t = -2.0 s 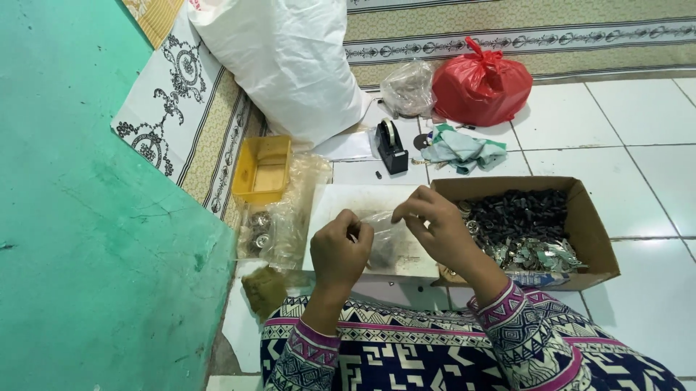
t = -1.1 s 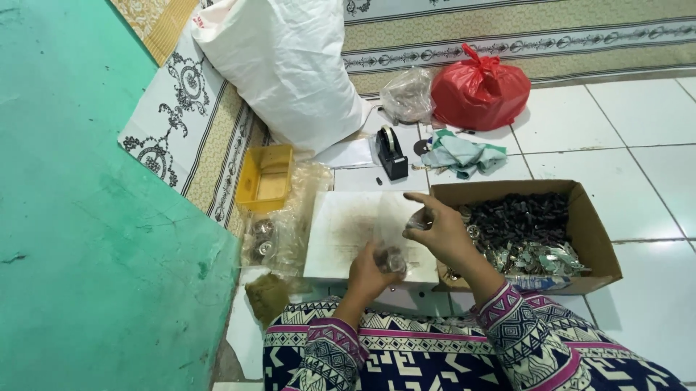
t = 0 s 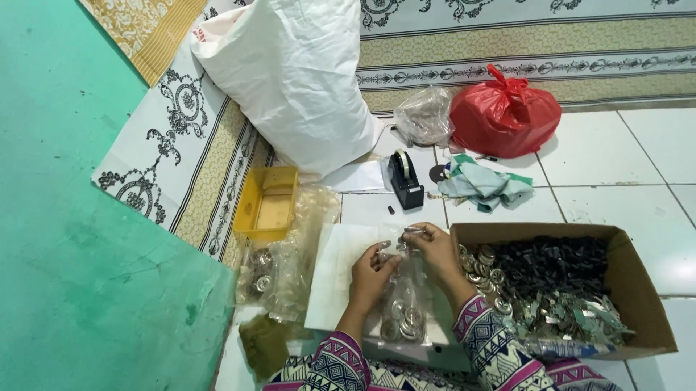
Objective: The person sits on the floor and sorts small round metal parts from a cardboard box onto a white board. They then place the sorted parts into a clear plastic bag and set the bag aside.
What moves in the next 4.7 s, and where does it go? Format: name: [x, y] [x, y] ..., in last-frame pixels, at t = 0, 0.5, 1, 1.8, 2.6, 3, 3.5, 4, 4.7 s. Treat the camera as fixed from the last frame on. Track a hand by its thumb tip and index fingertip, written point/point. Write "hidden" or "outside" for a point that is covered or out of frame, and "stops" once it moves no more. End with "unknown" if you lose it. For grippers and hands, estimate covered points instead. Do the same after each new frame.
left hand: [401, 257]/[388, 244] [378, 252]/[388, 248] [376, 248]/[380, 238] [383, 271]/[388, 276] [392, 275]/[383, 264] [389, 276]/[389, 267] [380, 281]/[389, 263] stops
right hand: [402, 240]/[406, 230] [414, 251]/[403, 246] [399, 259]/[402, 249] [410, 268]/[410, 275] [384, 309]/[394, 274] [380, 316]/[392, 278] [420, 186]/[420, 188] [411, 181]/[417, 182] [417, 202]/[430, 203]

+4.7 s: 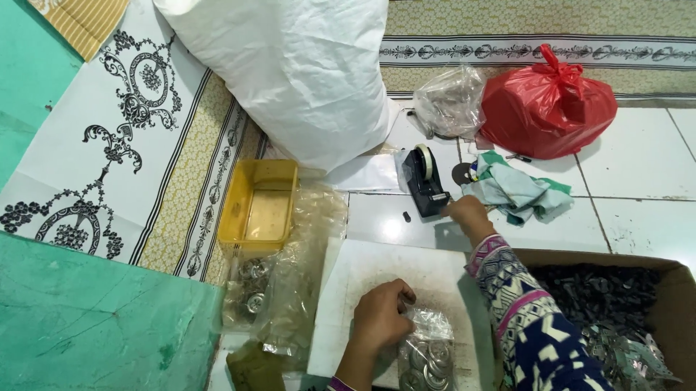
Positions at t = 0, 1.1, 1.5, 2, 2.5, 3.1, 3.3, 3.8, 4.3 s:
clear plastic bag of round metal parts: [426, 352] [427, 364] [425, 367] [432, 371] [436, 372] [448, 340] [432, 348] [429, 349] [414, 349]
left hand: [405, 328]/[412, 303] [412, 326]/[413, 300] [409, 326]/[414, 303] [411, 328]/[413, 302] [426, 338]/[421, 304] [407, 322]/[419, 317] [375, 308]/[378, 284] [419, 337]/[402, 339] [379, 309]/[379, 306]
right hand: [439, 213]/[454, 213] [427, 333]/[426, 331] [428, 335]/[430, 326] [426, 332]/[450, 319] [441, 338]/[453, 315] [465, 342]/[464, 319] [452, 361]/[445, 341] [439, 340]/[446, 326] [446, 318]/[427, 311]

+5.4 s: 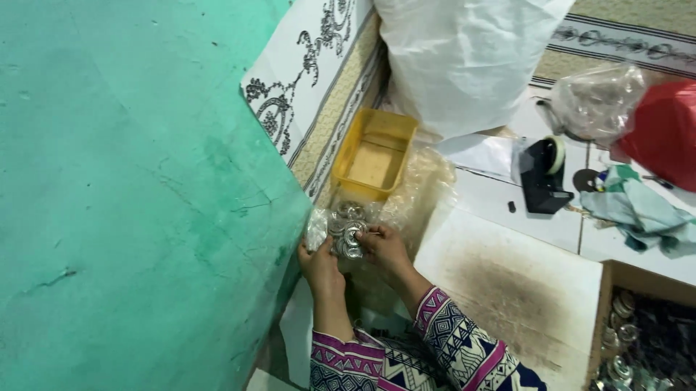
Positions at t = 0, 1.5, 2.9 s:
left hand: [331, 229]/[304, 232] [502, 272]/[502, 252] [598, 365]/[594, 366]
right hand: [354, 234]/[360, 230] [484, 282]/[484, 265] [647, 384]/[634, 369]

